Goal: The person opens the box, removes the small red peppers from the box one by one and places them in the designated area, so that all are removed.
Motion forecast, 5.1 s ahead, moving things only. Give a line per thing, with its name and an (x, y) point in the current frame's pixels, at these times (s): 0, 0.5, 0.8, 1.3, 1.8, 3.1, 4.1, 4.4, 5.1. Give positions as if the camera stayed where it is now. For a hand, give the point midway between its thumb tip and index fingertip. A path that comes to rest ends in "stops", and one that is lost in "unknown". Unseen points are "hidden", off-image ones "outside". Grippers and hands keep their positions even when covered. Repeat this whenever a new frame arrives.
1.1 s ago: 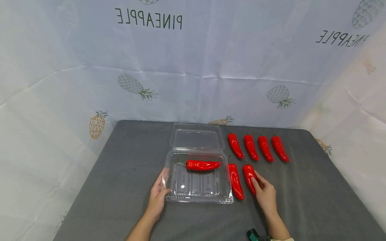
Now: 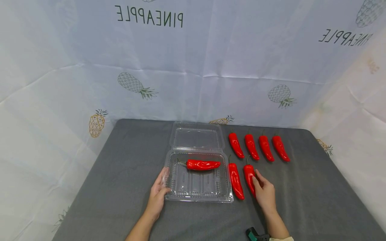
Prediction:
red pepper: (203, 165) (203, 165) (203, 165) (203, 165) (203, 165) (198, 170) (205, 169) (211, 167) (226, 170)
right hand: (258, 174) (254, 161) (244, 155) (226, 150) (202, 161) (194, 173) (200, 167) (207, 164) (225, 166)

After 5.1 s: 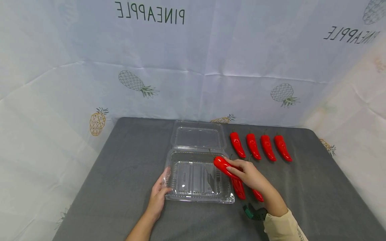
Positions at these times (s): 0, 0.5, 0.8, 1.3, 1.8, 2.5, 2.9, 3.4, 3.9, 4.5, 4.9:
red pepper: (227, 170) (237, 174) (244, 174) (259, 176) (270, 177) stops
right hand: (226, 166) (237, 170) (246, 169) (263, 171) (275, 170) (274, 173) stops

